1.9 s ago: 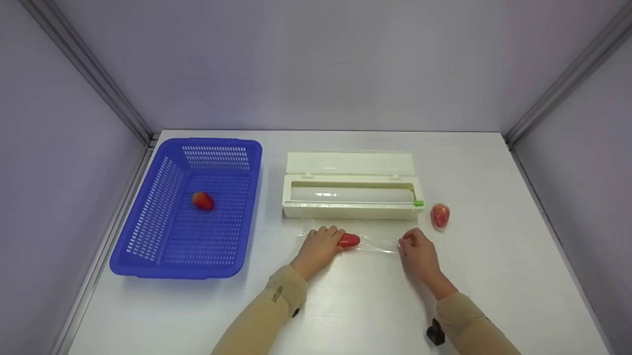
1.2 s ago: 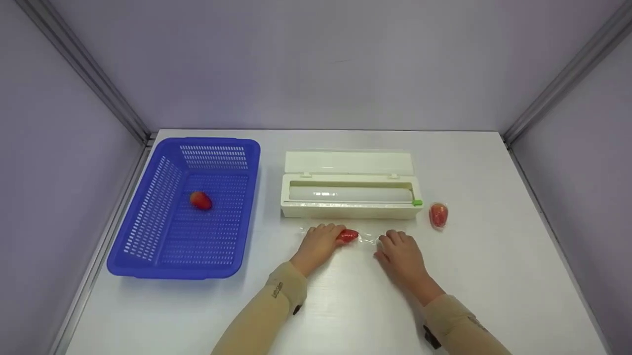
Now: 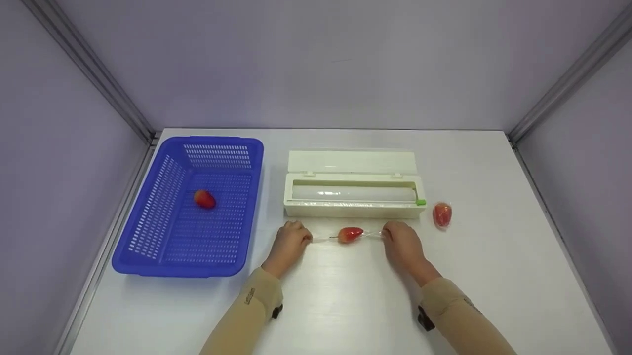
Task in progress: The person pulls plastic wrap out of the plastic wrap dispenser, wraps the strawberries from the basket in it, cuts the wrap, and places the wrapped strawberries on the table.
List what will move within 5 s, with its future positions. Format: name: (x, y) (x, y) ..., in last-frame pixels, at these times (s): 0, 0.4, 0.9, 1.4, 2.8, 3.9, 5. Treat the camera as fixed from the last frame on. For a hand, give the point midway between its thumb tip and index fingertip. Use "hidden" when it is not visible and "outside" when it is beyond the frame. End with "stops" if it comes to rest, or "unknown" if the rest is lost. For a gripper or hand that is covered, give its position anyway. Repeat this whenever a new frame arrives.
green slide cutter: (421, 202) (421, 202) (421, 202) (421, 202) (421, 202) (417, 202) (347, 201)
left hand: (313, 236) (305, 229) (354, 234) (353, 228) (385, 211) (416, 203) (351, 202)
right hand: (384, 230) (383, 231) (384, 231) (390, 236) (410, 206) (414, 208) (408, 204)

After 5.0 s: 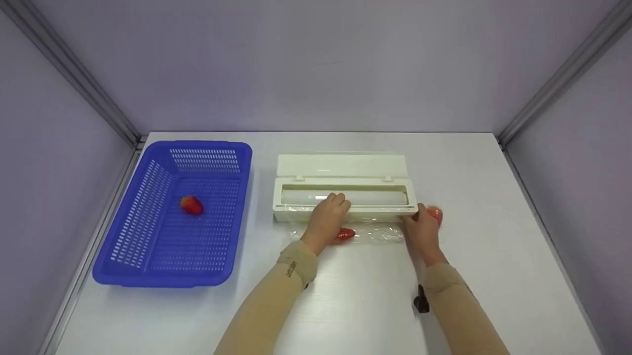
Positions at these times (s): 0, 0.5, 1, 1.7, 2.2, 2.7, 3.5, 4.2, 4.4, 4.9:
red strawberry: (343, 235) (343, 235) (343, 235) (346, 232) (347, 235) (346, 257) (347, 257) (341, 254) (341, 249) (343, 238)
clear plastic wrap sheet: (347, 233) (347, 233) (347, 233) (348, 230) (349, 233) (348, 247) (349, 253) (348, 252) (348, 249) (348, 239)
green slide cutter: (338, 206) (288, 204) (279, 204) stops
left hand: (342, 207) (296, 205) (282, 203) (343, 232) (349, 235) (347, 253) (344, 247) (335, 253) (335, 247) (334, 231)
right hand: (402, 208) (402, 208) (403, 205) (402, 204) (403, 207) (409, 225) (353, 254) (349, 258) (349, 251) (350, 229)

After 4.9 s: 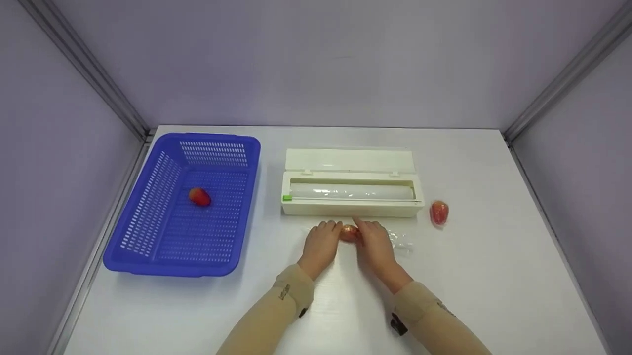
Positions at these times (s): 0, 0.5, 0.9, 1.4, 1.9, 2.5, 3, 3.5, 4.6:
red strawberry: (349, 234) (347, 231) (352, 234) (351, 242) (347, 236) (357, 245) (380, 257) (422, 259) (454, 240)
clear plastic wrap sheet: (354, 235) (349, 232) (350, 234) (349, 240) (347, 235) (356, 243) (379, 255) (420, 258) (452, 241)
left hand: (339, 227) (333, 224) (334, 228) (343, 235) (338, 232) (348, 236) (378, 239) (416, 250) (451, 248)
right hand: (355, 225) (351, 226) (352, 233) (353, 242) (365, 243) (370, 244) (390, 250) (430, 250) (459, 232)

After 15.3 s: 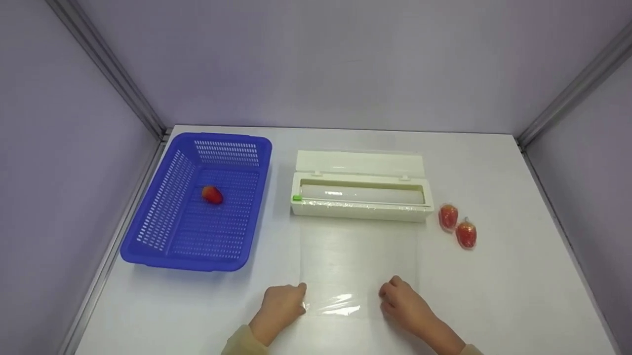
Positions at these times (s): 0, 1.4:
left hand: (304, 299) (213, 156)

